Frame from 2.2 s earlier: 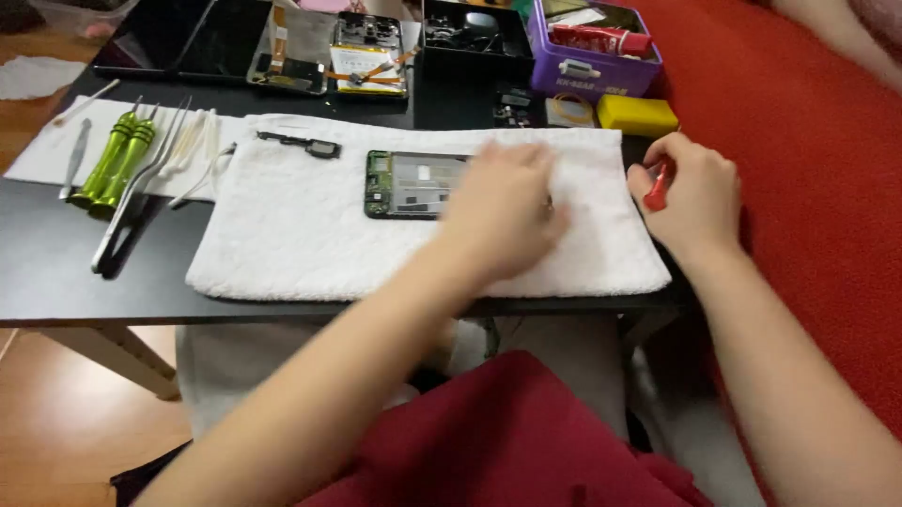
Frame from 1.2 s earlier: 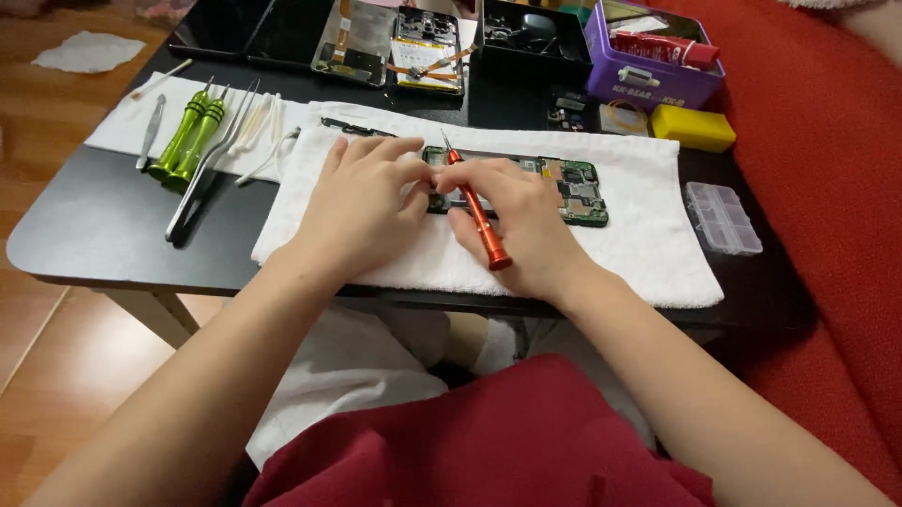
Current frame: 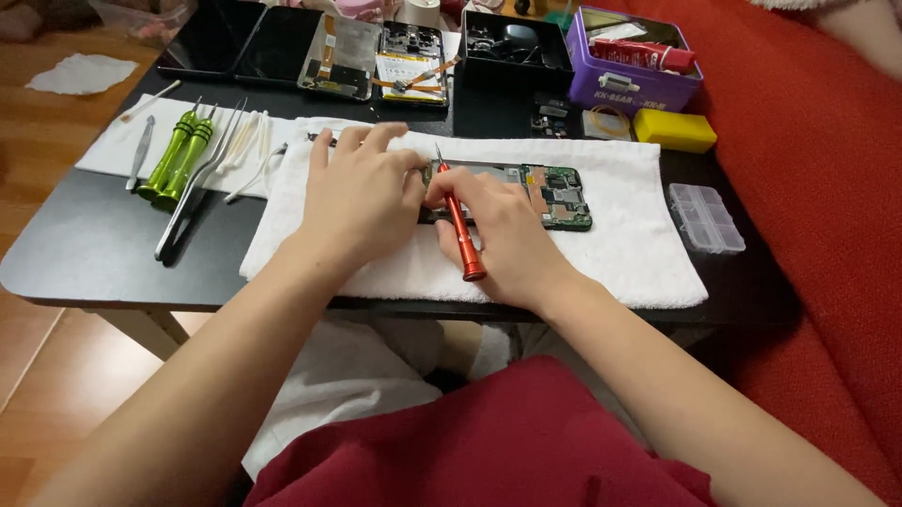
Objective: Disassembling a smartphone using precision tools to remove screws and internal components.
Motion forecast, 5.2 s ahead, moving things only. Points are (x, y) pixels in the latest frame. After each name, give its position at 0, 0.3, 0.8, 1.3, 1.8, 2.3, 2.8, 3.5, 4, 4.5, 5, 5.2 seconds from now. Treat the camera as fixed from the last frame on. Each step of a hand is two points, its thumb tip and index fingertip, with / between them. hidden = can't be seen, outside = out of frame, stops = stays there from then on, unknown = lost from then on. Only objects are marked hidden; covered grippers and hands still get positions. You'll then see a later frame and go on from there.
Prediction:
red precision screwdriver: (455, 215) (456, 216) (457, 217) (460, 217) (460, 215) (504, 196) (507, 196) (585, 171) (603, 184) (589, 184) stops
thin white antenna cable: hidden hidden hidden hidden hidden hidden hidden hidden hidden (480, 135) (456, 156) (456, 175)
left hand: (410, 179)/(419, 170) (401, 203)/(415, 187) (398, 218)/(421, 203) (400, 225)/(424, 207) (404, 195)/(423, 205) (378, 118)/(387, 111) (363, 111)/(386, 125) (347, 65)/(391, 72) (463, 89)/(474, 91) (479, 135)/(483, 120) (448, 148)/(451, 138) (444, 153)/(450, 150)
right hand: (443, 228)/(428, 199) (440, 225)/(430, 194) (440, 224)/(432, 194) (445, 226)/(442, 202) (446, 224)/(440, 201) (476, 191)/(482, 177) (480, 185)/(480, 177) (572, 186)/(572, 136) (626, 167)/(595, 135) (485, 131)/(488, 148) (466, 163)/(468, 173) (457, 179)/(454, 181)

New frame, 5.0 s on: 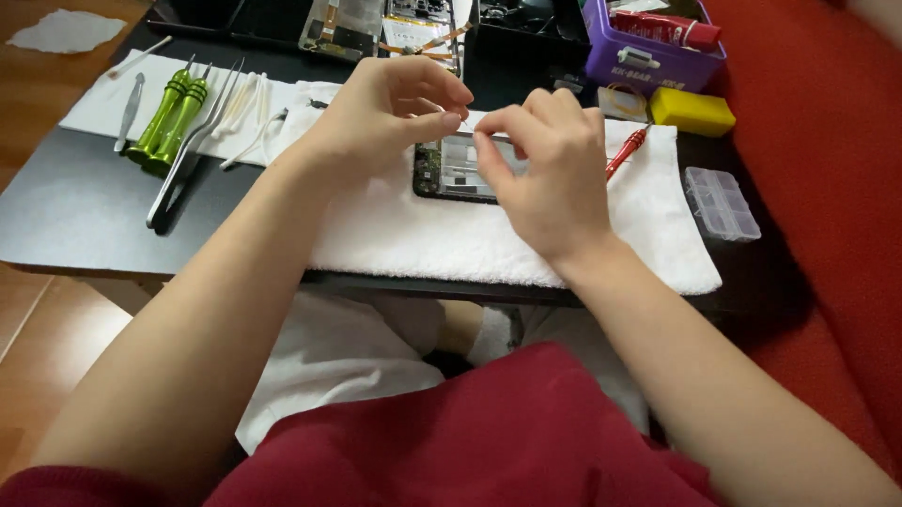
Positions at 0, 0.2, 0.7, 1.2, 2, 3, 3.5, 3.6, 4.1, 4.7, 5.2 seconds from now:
opened smartphone chassis with green circuit boards: (505, 168) (505, 168) (505, 168) (505, 168) (505, 168) (512, 173) (517, 181) (517, 181) (518, 183) (518, 168) (513, 165)
thin white antenna cable: (471, 127) (469, 148) (464, 147) (463, 149) hidden (596, 215) (599, 214) (597, 214) (600, 216) (597, 217) (585, 213)
left hand: (462, 118)/(466, 108) (458, 123)/(464, 121) (458, 131)/(460, 135) (450, 134)/(461, 131) (413, 148)/(401, 140) (431, 152)/(409, 158) (434, 171)/(432, 152) (431, 174)/(432, 157) (432, 187)/(424, 180) (446, 151)/(437, 121) (437, 142)/(453, 118)
right hand: (482, 135)/(483, 146) (471, 152)/(467, 154) (472, 153)/(467, 154) (461, 157)/(466, 150) (459, 160)/(468, 164) (476, 172)/(473, 176) (481, 165)/(483, 172) (480, 164)/(483, 171) (488, 162)/(493, 168) (491, 147)/(500, 162) (476, 164)/(475, 171)

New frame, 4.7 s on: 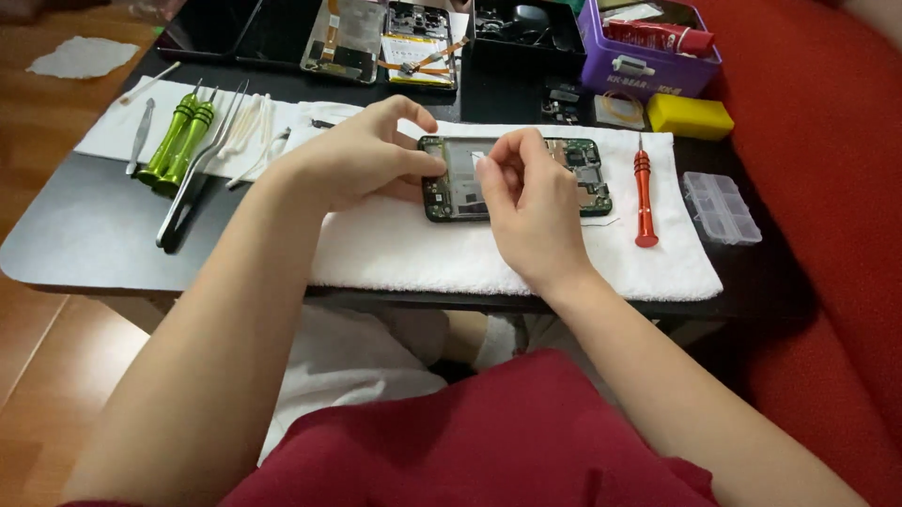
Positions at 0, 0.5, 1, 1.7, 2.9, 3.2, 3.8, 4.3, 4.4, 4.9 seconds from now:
thin white antenna cable: (592, 225) (579, 221) (575, 220) stops
left hand: (442, 164)/(433, 135) (432, 155)/(448, 131) (423, 166)/(456, 134) (433, 171)/(457, 136) (433, 167)/(454, 140) stops
right hand: (485, 159)/(495, 173) (471, 176)/(470, 183) (464, 180)/(466, 190) (461, 189)/(463, 196) stops

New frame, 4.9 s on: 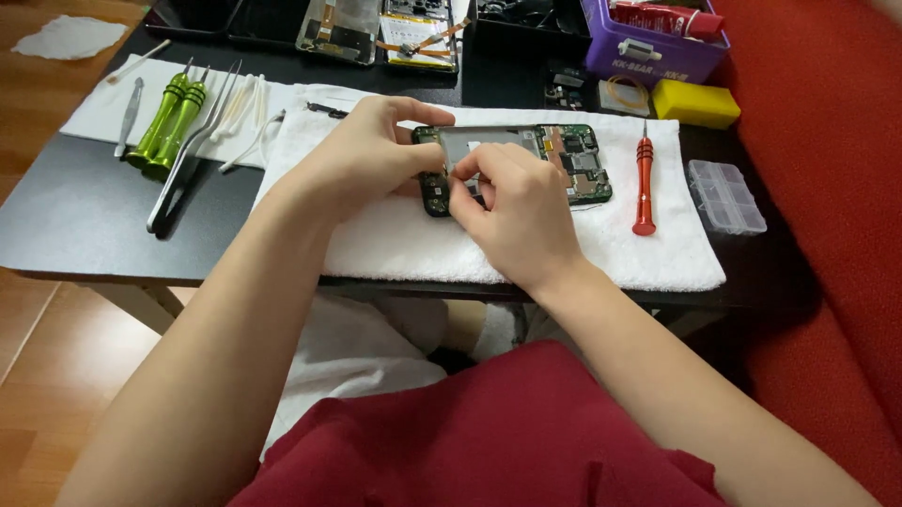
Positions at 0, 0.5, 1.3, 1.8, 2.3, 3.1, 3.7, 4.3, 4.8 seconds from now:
thin white antenna cable: (575, 208) (576, 207) (577, 208) (575, 210) (576, 209) (576, 209) (577, 210) (578, 208) (489, 189)
left hand: (430, 156)/(458, 129) (431, 156)/(458, 128) (444, 160)/(458, 127) (439, 161)/(460, 127) (434, 165)/(443, 128) (438, 165)/(445, 126) (436, 163)/(446, 127) (440, 160)/(442, 125) (440, 142)/(451, 109)

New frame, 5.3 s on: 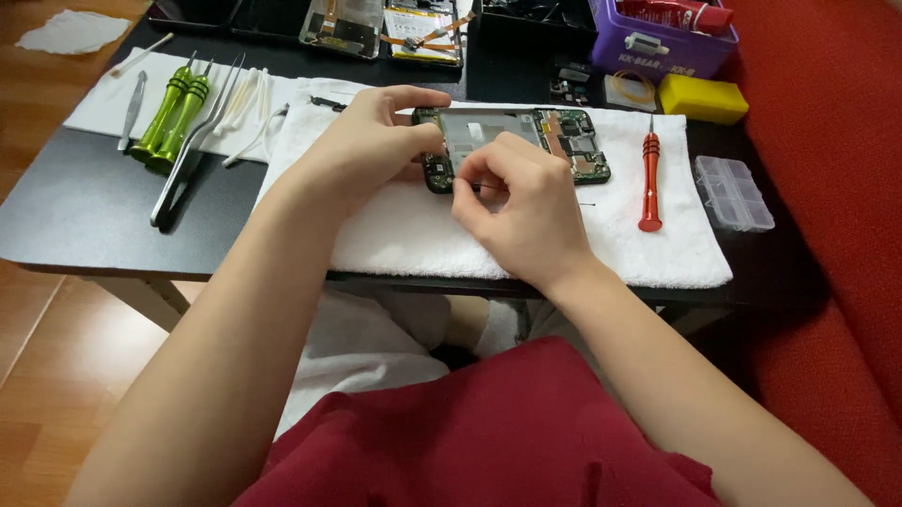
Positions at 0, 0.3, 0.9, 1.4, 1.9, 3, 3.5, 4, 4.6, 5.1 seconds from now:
left hand: (436, 143)/(458, 105) (440, 148)/(457, 105) (441, 147)/(459, 108) (439, 148)/(458, 107) (436, 142)/(459, 109) (442, 156)/(461, 113) (441, 148)/(459, 115) (442, 148)/(458, 117) (460, 158)/(440, 115) (458, 155)/(441, 114)

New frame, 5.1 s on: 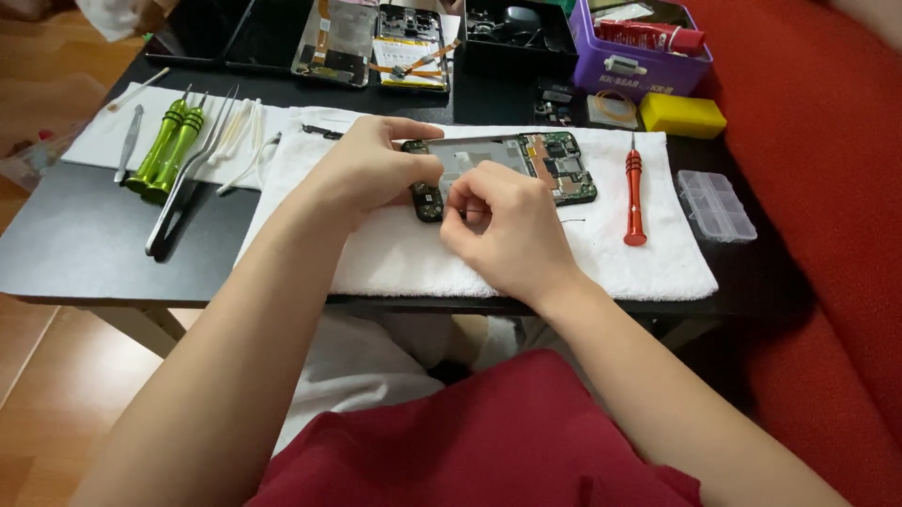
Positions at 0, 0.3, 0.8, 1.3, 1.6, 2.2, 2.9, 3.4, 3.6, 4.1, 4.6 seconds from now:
left hand: (446, 175)/(428, 136) (449, 176)/(430, 134) (444, 174)/(426, 133) (431, 179)/(430, 132) (424, 172)/(430, 130) (433, 177)/(431, 134) (441, 180)/(434, 132) (433, 182)/(431, 130) stops

